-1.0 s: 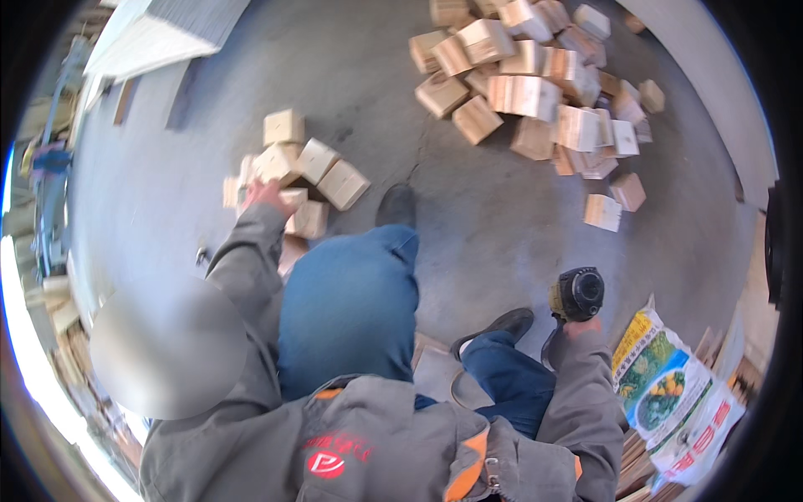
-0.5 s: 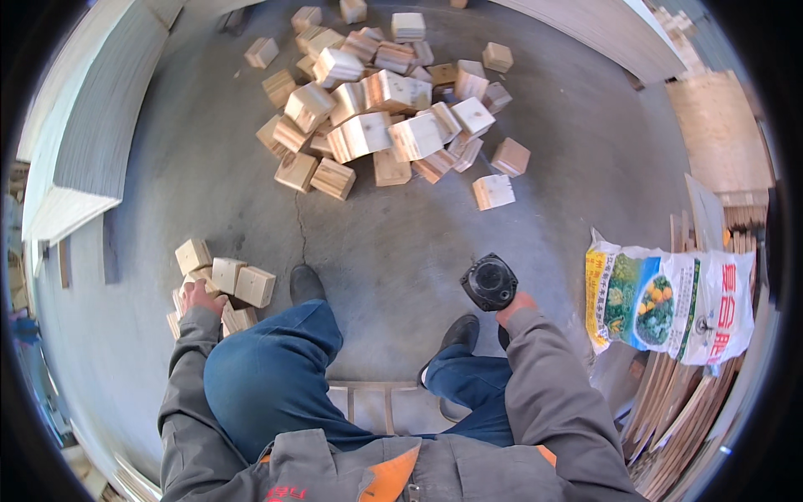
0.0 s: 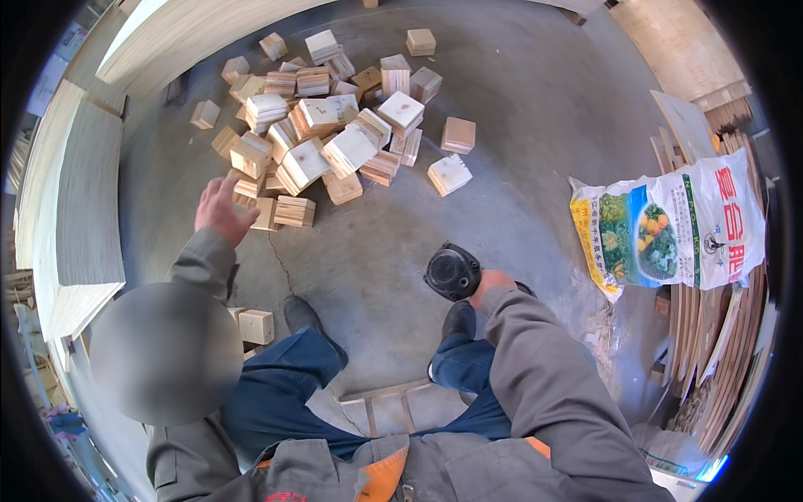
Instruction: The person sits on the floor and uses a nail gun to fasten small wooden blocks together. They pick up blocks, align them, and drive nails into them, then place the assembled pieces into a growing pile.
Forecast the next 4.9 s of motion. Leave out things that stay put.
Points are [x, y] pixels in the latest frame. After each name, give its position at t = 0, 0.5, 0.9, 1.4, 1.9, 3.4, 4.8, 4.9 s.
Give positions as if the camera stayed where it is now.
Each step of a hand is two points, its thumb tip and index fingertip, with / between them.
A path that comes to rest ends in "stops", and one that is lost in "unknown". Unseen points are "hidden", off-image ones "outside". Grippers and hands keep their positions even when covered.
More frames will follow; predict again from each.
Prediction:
black and yellow nail gun: [453, 274] [450, 281] [451, 281] [456, 275] [459, 274] [460, 272] [477, 254] [479, 255]
pale square wooden block: [349, 152] [349, 152] [349, 157] [374, 249] [380, 259] [381, 262] [383, 254] [383, 254]
left hand: [253, 213]/[236, 179] [352, 174]/[342, 130] [355, 174]/[346, 137] [378, 265]/[367, 233] [374, 247]/[374, 230] [367, 247]/[365, 250] [316, 313]/[310, 278] [337, 335]/[340, 296]
right hand: [477, 294]/[479, 286] [475, 297]/[478, 289] [475, 299]/[479, 289] [479, 294]/[480, 283] [482, 295]/[483, 283] [480, 292]/[483, 282] [492, 291]/[494, 288] [492, 292]/[495, 286]

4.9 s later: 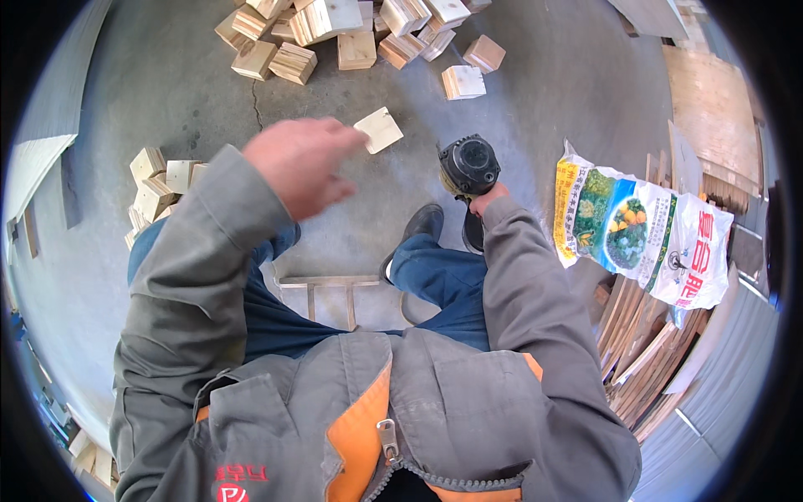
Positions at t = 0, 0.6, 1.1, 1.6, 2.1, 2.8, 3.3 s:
black and yellow nail gun: [469, 168] [459, 135] [433, 125] [481, 143] [460, 177] stops
left hand: [338, 183]/[358, 138] [360, 264]/[371, 236] [360, 253]/[369, 234] [357, 257]/[367, 230] [335, 238]/[353, 202] [364, 169]/[372, 138] [369, 144]/[377, 114]
right hand: [471, 208]/[475, 204] [454, 182]/[453, 150] [434, 167]/[435, 135] [474, 184]/[478, 162] [471, 206]/[473, 203] stops

